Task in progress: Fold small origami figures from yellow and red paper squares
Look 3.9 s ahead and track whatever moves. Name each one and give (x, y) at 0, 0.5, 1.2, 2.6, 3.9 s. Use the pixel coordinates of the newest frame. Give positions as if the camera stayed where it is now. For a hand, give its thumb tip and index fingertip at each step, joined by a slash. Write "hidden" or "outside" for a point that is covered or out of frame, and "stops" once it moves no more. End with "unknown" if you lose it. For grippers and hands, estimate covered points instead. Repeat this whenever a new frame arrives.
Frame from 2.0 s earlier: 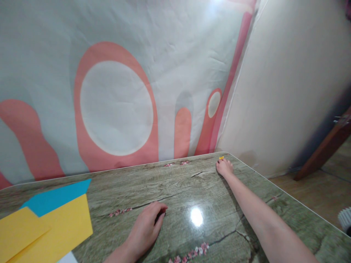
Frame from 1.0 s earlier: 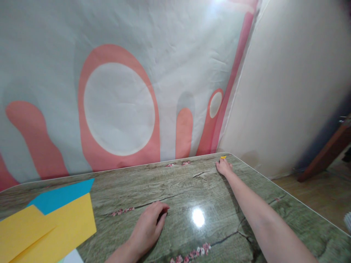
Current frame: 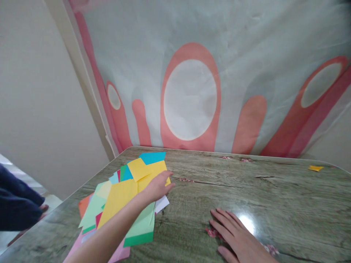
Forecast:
red paper square: (99, 218) hidden hidden (107, 226) (86, 192)
large yellow paper sheet: (118, 199) (124, 200) (123, 200) (127, 195) (127, 195)
left hand: (174, 185)/(173, 175) (129, 221)/(126, 197) (123, 222)/(131, 211) (112, 229)/(109, 224) (82, 192)/(79, 183)

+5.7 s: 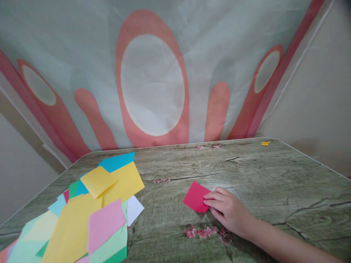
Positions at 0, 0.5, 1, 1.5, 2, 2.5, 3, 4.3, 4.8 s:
red paper square: (198, 197) (198, 199) (192, 204) (204, 197) (202, 202) (200, 203) (200, 201) stops
right hand: (211, 206)/(203, 206) (209, 212)/(205, 213) (210, 207)/(206, 210) (207, 195)/(206, 200) (211, 199)/(210, 204) (209, 197)/(210, 202) (209, 195)/(210, 199) (205, 194)/(210, 196) (212, 206)/(207, 201)

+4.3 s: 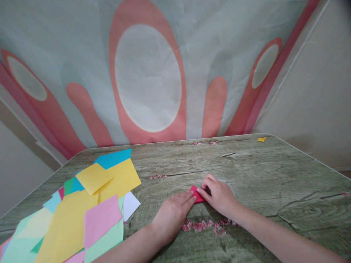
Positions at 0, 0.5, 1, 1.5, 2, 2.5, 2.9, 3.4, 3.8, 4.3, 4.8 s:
left hand: (189, 210)/(200, 198) (189, 208)/(198, 198) (186, 202)/(194, 194) (189, 202)/(194, 195) (194, 211)/(193, 193) (197, 215)/(194, 194) (195, 213)/(193, 195) (196, 213)/(194, 194) (196, 220)/(196, 200) (190, 213)/(186, 202) (185, 216)/(182, 204)
right hand: (200, 189)/(205, 191) (206, 200)/(201, 196) (206, 195)/(199, 194) (205, 197)/(198, 195) (204, 198)/(197, 196) (202, 203)/(194, 199) (212, 202)/(207, 200) (209, 198)/(200, 193) (206, 204)/(196, 196) (206, 203)/(197, 198) (209, 202)/(199, 197)

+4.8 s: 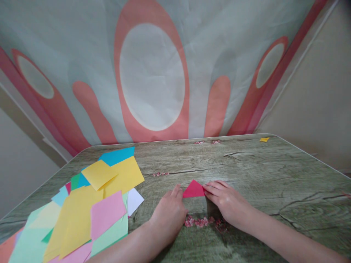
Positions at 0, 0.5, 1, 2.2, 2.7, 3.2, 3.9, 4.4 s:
red paper square: (194, 190) (195, 190) (196, 191) (197, 191) (201, 193) (203, 193) (202, 196) (200, 192)
left hand: (188, 212)/(184, 200) (189, 209)/(185, 204) (187, 201)/(185, 198) (189, 194)/(194, 194) (189, 202)/(200, 196) (199, 218)/(202, 193) (202, 216)/(200, 187) (199, 209)/(197, 184)
right hand: (211, 199)/(202, 194) (209, 196)/(205, 191) (203, 194)/(207, 192) (208, 193)/(204, 193) (214, 191)/(206, 189) (216, 191)/(207, 189) (212, 197)/(203, 192) (210, 197)/(206, 191)

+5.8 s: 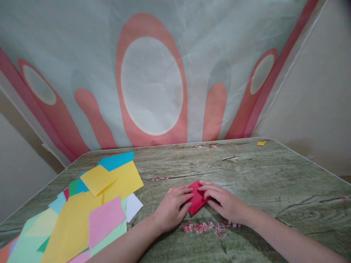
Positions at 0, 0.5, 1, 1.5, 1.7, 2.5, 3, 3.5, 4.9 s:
red paper square: (197, 197) (198, 195) (195, 190) stops
left hand: (191, 204)/(199, 196) (192, 207)/(198, 197) (190, 196)/(195, 196) (188, 197)/(194, 188) (189, 199)/(195, 190) stops
right hand: (209, 201)/(205, 203) (212, 196)/(205, 195) (205, 192)/(205, 196) (200, 186)/(203, 191) (200, 186)/(204, 190) (200, 187)/(203, 190) (200, 192)/(197, 189) (199, 192)/(195, 190) (197, 197)/(191, 188)

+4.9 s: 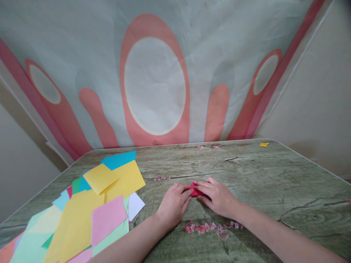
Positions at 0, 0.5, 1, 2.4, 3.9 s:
left hand: (190, 198)/(197, 193) (189, 197)/(197, 192) (189, 197)/(195, 192) (195, 203)/(196, 190) (198, 207)/(198, 191)
right hand: (199, 197)/(193, 188) (200, 196)/(194, 188) (200, 196)/(197, 190) (203, 196)/(194, 190) (207, 197)/(197, 190)

